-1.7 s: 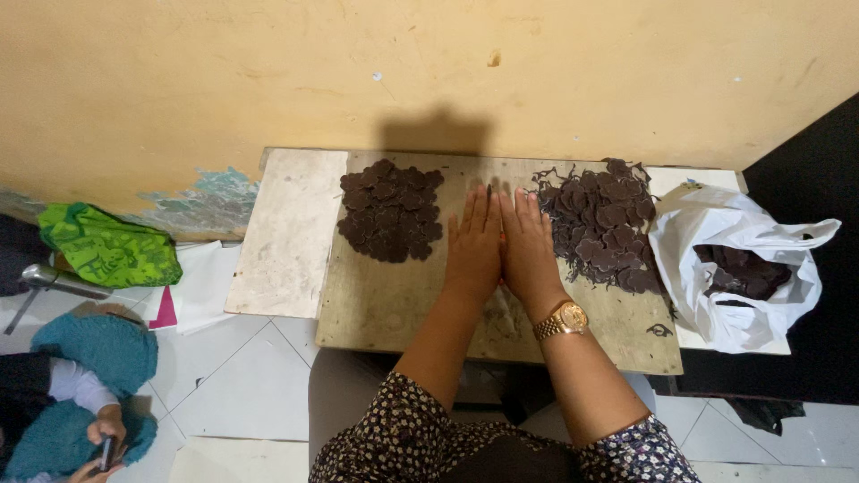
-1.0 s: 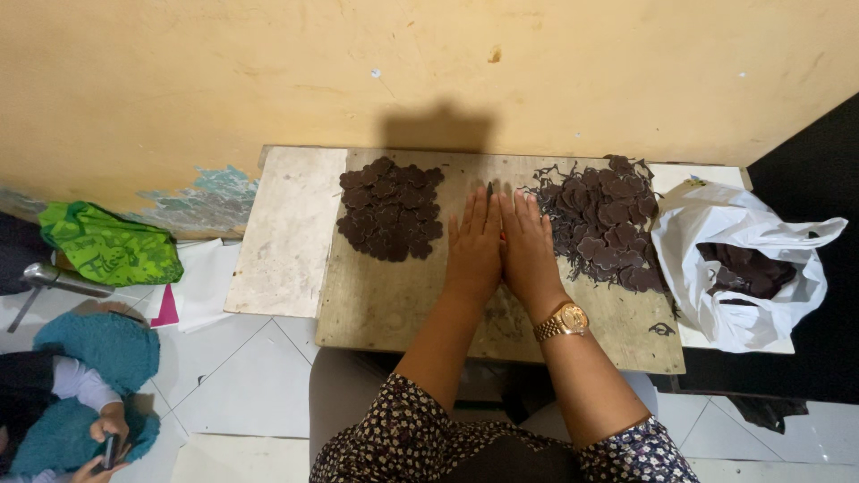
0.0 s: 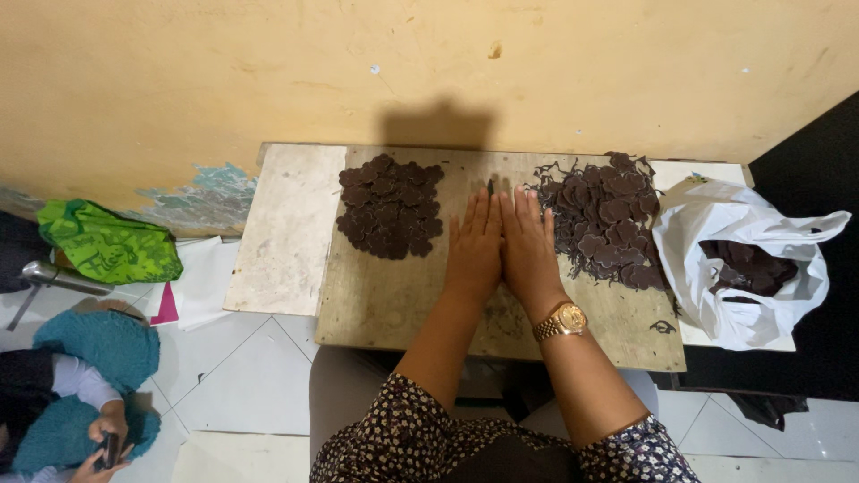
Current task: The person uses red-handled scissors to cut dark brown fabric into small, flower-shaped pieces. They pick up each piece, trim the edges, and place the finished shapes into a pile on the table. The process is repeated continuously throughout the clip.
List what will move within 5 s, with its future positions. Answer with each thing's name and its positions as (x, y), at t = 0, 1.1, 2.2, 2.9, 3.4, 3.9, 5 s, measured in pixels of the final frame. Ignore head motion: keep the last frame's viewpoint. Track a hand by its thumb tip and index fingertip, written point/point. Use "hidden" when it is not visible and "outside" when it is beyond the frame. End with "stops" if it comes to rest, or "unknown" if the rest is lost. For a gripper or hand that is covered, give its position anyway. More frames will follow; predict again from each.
red-handled scissors: (498, 225) (493, 226) (625, 278) (627, 279) (615, 285) (600, 280) (588, 269)
dark brown fabric flower piece: hidden hidden hidden (592, 232) (562, 223) (530, 230) (551, 208)
left hand: (500, 235)/(496, 192) (480, 261)/(476, 245) (613, 256)/(619, 232) (592, 231)/(597, 220) (570, 228)/(565, 209) (539, 233)/(535, 221) (545, 214)/(545, 204)
right hand: (504, 239)/(502, 190) (475, 256)/(497, 235) (599, 285)/(600, 286) (592, 280)/(602, 276) (585, 282)/(596, 275) (580, 282)/(588, 275) (564, 277)/(576, 268)

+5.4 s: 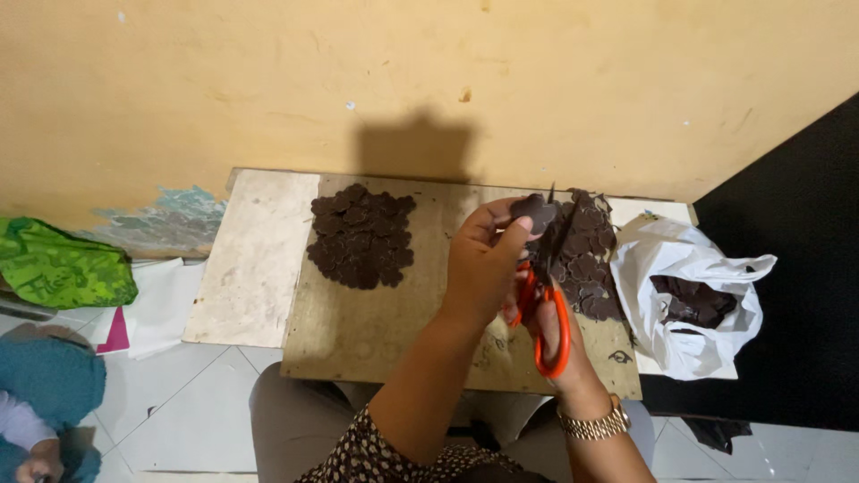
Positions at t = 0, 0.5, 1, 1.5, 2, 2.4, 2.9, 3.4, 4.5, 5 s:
red-handled scissors: (544, 279) (544, 289) (553, 288) (552, 289) (554, 291) (555, 292) (554, 294) stops
dark brown fabric flower piece: (533, 213) (528, 210) (545, 229) (541, 230) stops
left hand: (523, 225)/(526, 209) (522, 226)/(512, 198) (536, 241)/(528, 213) (535, 242)/(530, 216) (535, 246)/(532, 219) (536, 248)/(531, 226) (536, 250)/(529, 230) (529, 246)/(515, 233) (532, 245)/(517, 247) (531, 243)/(515, 244)
right hand: (551, 304)/(515, 276) (545, 320)/(519, 273) (554, 331)/(529, 273) (558, 326)/(522, 264) (561, 328)/(520, 273) (560, 331)/(520, 296) (567, 331)/(520, 283) (558, 332)/(515, 278) (546, 319)/(515, 271) (551, 317)/(513, 296)

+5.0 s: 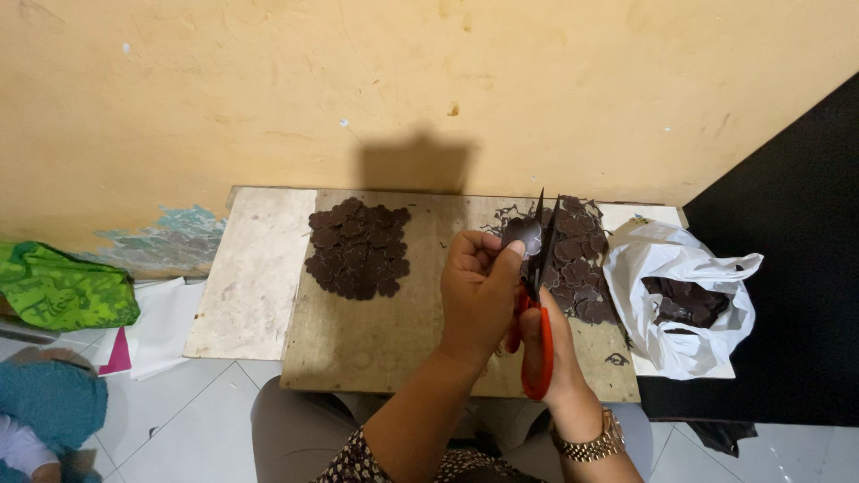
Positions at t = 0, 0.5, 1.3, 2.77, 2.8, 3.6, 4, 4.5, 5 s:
red-handled scissors: (534, 291) (533, 293) (532, 294) (537, 301) (537, 301) (551, 305) (538, 281) (546, 282) (536, 293)
dark brown fabric flower piece: (522, 237) (519, 238) (520, 242) (524, 246) (524, 246) (531, 246) (506, 233) (498, 231) (487, 230)
left hand: (515, 245)/(500, 246) (518, 250)/(500, 243) (518, 252)/(503, 247) (522, 256)/(506, 251) (523, 256)/(507, 251) (527, 258)/(512, 251) (502, 245)/(497, 238) (493, 241)/(489, 235) (485, 238)/(480, 231)
right hand: (536, 315)/(502, 298) (538, 318)/(500, 300) (539, 320)/(505, 307) (548, 337)/(503, 309) (548, 337)/(504, 312) (613, 333)/(508, 325) (518, 312)/(554, 278) (524, 311)/(567, 278) (544, 300)/(523, 333)

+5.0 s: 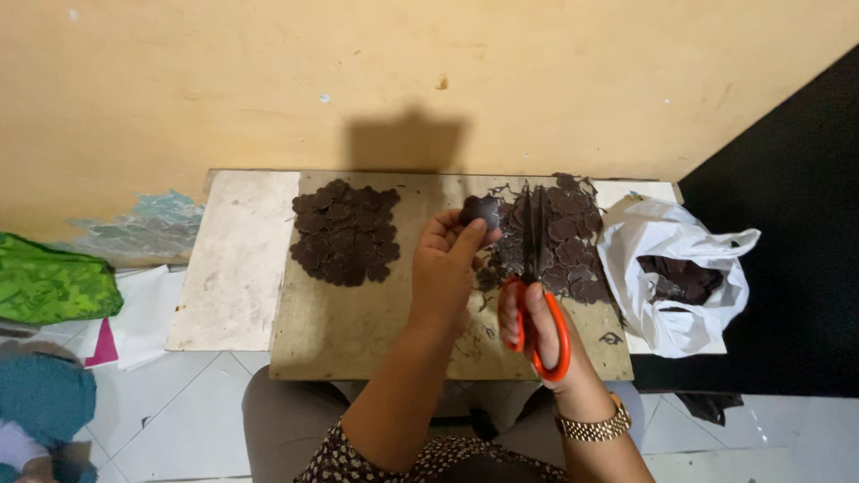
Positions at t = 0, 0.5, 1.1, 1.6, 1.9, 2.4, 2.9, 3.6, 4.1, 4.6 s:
red-handled scissors: (533, 279) (546, 294) (526, 298) (532, 291) (532, 291) (532, 290) (499, 297) (492, 303) stops
dark brown fabric flower piece: (481, 213) (494, 217) (510, 222) (521, 231) (520, 232) (515, 234) (483, 206) (499, 219) (503, 220) (510, 223)
white plastic bag of fabric pieces: (674, 275) (674, 275) (674, 275) (674, 275) (674, 275) (674, 275) (674, 275) (674, 275) (679, 267) (696, 255)
left hand: (478, 223)/(473, 215) (490, 227)/(485, 219) (507, 234)/(496, 225) (517, 242)/(503, 235) (516, 243)/(504, 236) (511, 244)/(499, 238) (484, 220)/(474, 217) (497, 230)/(489, 223) (500, 230)/(492, 223) (507, 233)/(500, 227)
right hand: (541, 286)/(519, 321) (583, 296)/(500, 315) (536, 302)/(492, 314) (533, 298)/(501, 306) (537, 297)/(505, 309) (532, 298)/(508, 318) (492, 305)/(486, 303) (507, 293)/(539, 261) (684, 263)/(695, 253) (673, 231)/(676, 220)

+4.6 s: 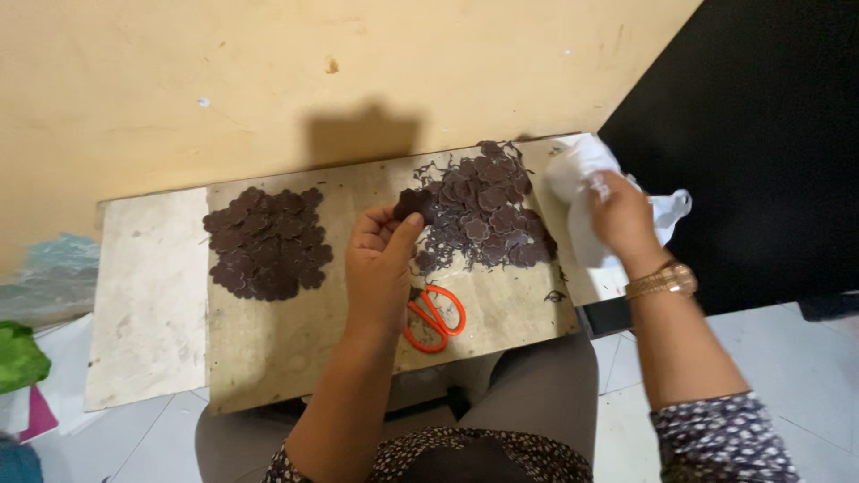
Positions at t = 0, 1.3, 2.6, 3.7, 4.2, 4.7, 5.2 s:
red-handled scissors: (419, 295) (432, 295) (400, 345) (396, 339) (348, 306) (400, 327) (438, 291)
white plastic bag of fabric pieces: (607, 204) (594, 220) stops
left hand: (413, 218)/(407, 213) (409, 220)/(401, 214) (413, 227)/(406, 218) (407, 222)/(402, 214) (411, 226)/(404, 218) (405, 226)/(396, 217) (397, 225)/(392, 214)
right hand: (587, 183)/(588, 172) (421, 324)/(441, 312) (381, 346)/(388, 309) (387, 343)/(390, 312) (386, 342)/(390, 314) (390, 333)/(399, 315) (441, 302)/(425, 298)

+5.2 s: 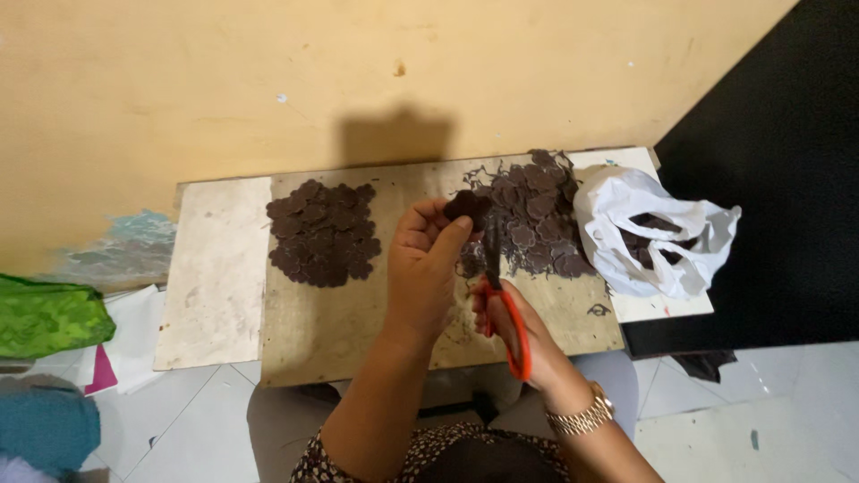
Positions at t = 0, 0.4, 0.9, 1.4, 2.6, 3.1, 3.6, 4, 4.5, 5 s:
red-handled scissors: (495, 287) (492, 299) (500, 290) (508, 281) (510, 284) (511, 286) (507, 286) (509, 287) (511, 292) (538, 287)
dark brown fabric flower piece: (467, 211) (464, 213) (475, 224) (486, 227) (491, 230) (485, 235) (486, 234) (488, 235) (491, 235) (450, 211)
left hand: (461, 221)/(456, 210) (465, 226)/(454, 216) (475, 234)/(465, 228) (487, 237)/(478, 232) (489, 238)/(479, 237) (485, 244)/(477, 241) (486, 245)/(475, 241) (488, 246)/(478, 243) (487, 244)/(476, 239) (450, 222)/(443, 217)
right hand: (491, 300)/(473, 295) (497, 318)/(458, 295) (496, 308)/(473, 285) (512, 299)/(475, 284) (514, 304)/(481, 298) (505, 305)/(488, 307) (517, 309)/(485, 322) (516, 308)/(483, 313) (546, 304)/(491, 331) (615, 293)/(507, 330)

